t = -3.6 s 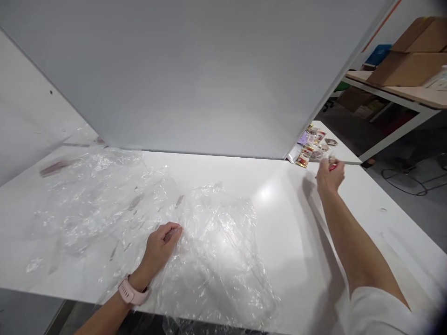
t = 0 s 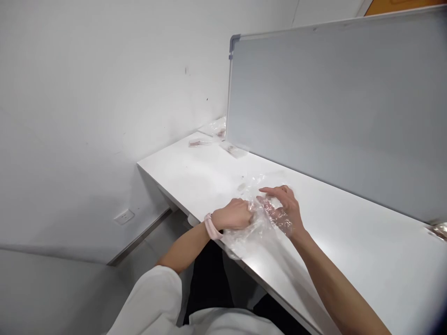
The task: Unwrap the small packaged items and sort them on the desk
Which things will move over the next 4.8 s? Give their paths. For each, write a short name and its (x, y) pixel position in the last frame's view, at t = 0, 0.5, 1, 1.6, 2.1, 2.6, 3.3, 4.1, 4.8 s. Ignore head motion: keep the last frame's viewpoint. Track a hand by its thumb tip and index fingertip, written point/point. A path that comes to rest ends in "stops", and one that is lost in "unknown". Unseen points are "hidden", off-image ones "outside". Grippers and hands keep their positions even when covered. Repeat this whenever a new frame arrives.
heap of clear plastic wrappers: (257, 212) (219, 189) (170, 167) (199, 115) (202, 117) (202, 117) (202, 117) hidden hidden
clear packet of pinkish cards: (197, 143) (197, 143) (197, 143) (197, 143) (194, 149) (203, 164) hidden hidden (304, 199)
crinkled clear plastic bag: hidden hidden hidden (222, 124) (222, 124) (217, 137) (204, 172) (251, 207) (347, 236)
wrapped round badges: hidden hidden hidden hidden (207, 129) (212, 134) (196, 158) (257, 198) hidden
clear plastic bag: (234, 151) (234, 151) (234, 151) (234, 151) (234, 151) (234, 151) (234, 151) (296, 212) (350, 263)
right hand: (261, 198)/(259, 193) (223, 189)/(222, 184) (184, 177)/(178, 180) (201, 114)/(200, 117) (188, 148)/(190, 148) (211, 138)/(213, 138) (218, 177)/(214, 171) (282, 216)/(286, 205) (370, 268)/(359, 254)

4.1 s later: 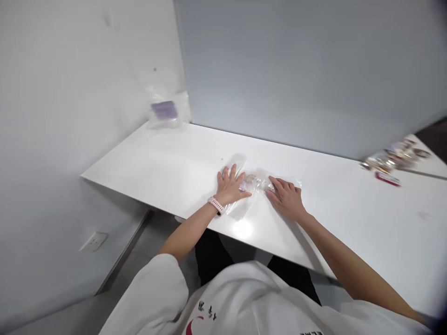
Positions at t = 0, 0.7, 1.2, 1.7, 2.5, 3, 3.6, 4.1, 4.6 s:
crinkled clear plastic bag: (239, 191) (324, 193) (337, 206) (328, 210) (358, 233) (371, 243) (362, 238) (368, 240) (372, 236)
wrapped round badges: (246, 182) hidden hidden hidden hidden (342, 224) (339, 217) (385, 215) (424, 163)
clear plastic bag: (279, 183) (319, 209) hidden hidden (306, 185) stops
left hand: (251, 195)/(244, 173) (312, 200)/(318, 189) (338, 209)/(313, 190) (320, 209)/(322, 194) (327, 233)/(333, 217) (298, 220)/(297, 201) (299, 217)/(295, 199) (301, 215)/(292, 203) (299, 212)/(295, 208)
right hand: (268, 190)/(269, 178) (340, 211)/(329, 201) (353, 221)/(339, 206) (334, 219)/(317, 210) (345, 236)/(332, 222) (322, 227)/(318, 205) (302, 226)/(296, 204) (334, 215)/(330, 212) outside/(405, 151)

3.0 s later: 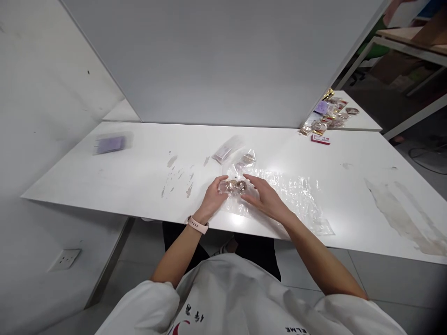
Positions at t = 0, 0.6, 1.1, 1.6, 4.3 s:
wrapped round badges: (235, 187) (234, 182) (265, 172) (331, 121) hidden
purple patterned sachets: (110, 144) (110, 144) (110, 144) (110, 144) (125, 162)
clear bag with printed text: (112, 142) (112, 142) (112, 142) (112, 142) (128, 162)
left hand: (228, 194)/(229, 177) (228, 191)/(226, 176) (230, 189)/(227, 180) (228, 187)/(229, 184) (134, 156)/(133, 153)
right hand: (244, 195)/(242, 176) (235, 198)/(229, 180) (253, 182)/(256, 181) (339, 101)/(320, 112) (180, 209)/(173, 210)

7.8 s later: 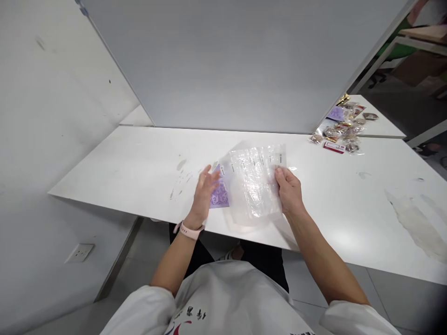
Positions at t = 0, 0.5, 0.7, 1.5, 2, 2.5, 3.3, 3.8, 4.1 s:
purple patterned sachets: (219, 189) (217, 183) (217, 183) (217, 183) (217, 183) (219, 192) (253, 184) (316, 145) (339, 131)
clear bag with printed text: (256, 181) (222, 196) (199, 194) (82, 107) (129, 130) stops
left hand: (213, 173)/(214, 165) (220, 185)/(226, 179) (206, 183)/(207, 178) (87, 116)/(89, 115) (200, 158)/(201, 156) (217, 179)/(215, 179) (253, 186)/(250, 181) (247, 170)/(245, 159) (252, 173)/(251, 164)
right hand: (277, 168)/(271, 173) (229, 207)/(224, 197) (227, 219)/(219, 195) (224, 193)/(215, 188) (229, 188)/(226, 181) (226, 196)/(228, 181) (251, 183)/(257, 173) unknown

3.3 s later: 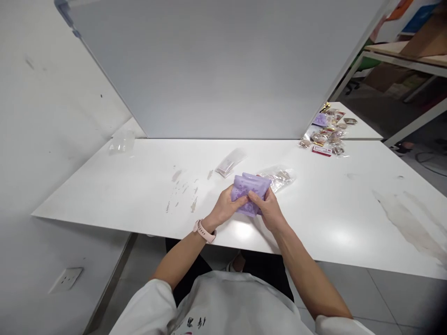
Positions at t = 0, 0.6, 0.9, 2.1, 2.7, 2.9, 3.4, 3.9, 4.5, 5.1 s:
clear plastic bag: (278, 179) (278, 179) (278, 179) (253, 193) (232, 208) (234, 211) (235, 200) (242, 198) (222, 199) (238, 210)
wrapped pair of round badges: (281, 177) (281, 177) (281, 177) (252, 191) (232, 202) (231, 205) (237, 199) (247, 196) (237, 199) (270, 201)
purple patterned sachets: (249, 193) (305, 151) (324, 137) stops
left hand: (250, 195)/(246, 190) (243, 179)/(240, 168) (248, 181)/(246, 172) (244, 194)/(240, 184) (232, 196)/(209, 177) (227, 198)/(211, 183) (221, 204)/(216, 192) (217, 201)/(217, 191) (209, 210)/(197, 185) (214, 204)/(208, 181)

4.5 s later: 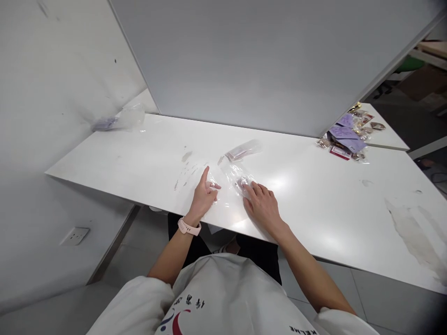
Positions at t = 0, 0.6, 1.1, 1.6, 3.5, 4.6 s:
clear plastic bag: (230, 184) (247, 196) (240, 194) (246, 191) (266, 186) (221, 202)
wrapped pair of round badges: (245, 186) (280, 192) (279, 186) (294, 183) hidden hidden
left hand: (218, 192)/(208, 167) (223, 187)/(219, 165) (218, 184)/(216, 166) (215, 183)/(214, 166) (252, 210)/(253, 188) (210, 194)/(222, 199)
right hand: (248, 197)/(244, 185) (291, 204)/(298, 190) (295, 201)/(288, 195) (306, 204)/(309, 194) (327, 158)/(320, 170) (234, 214)/(222, 195)

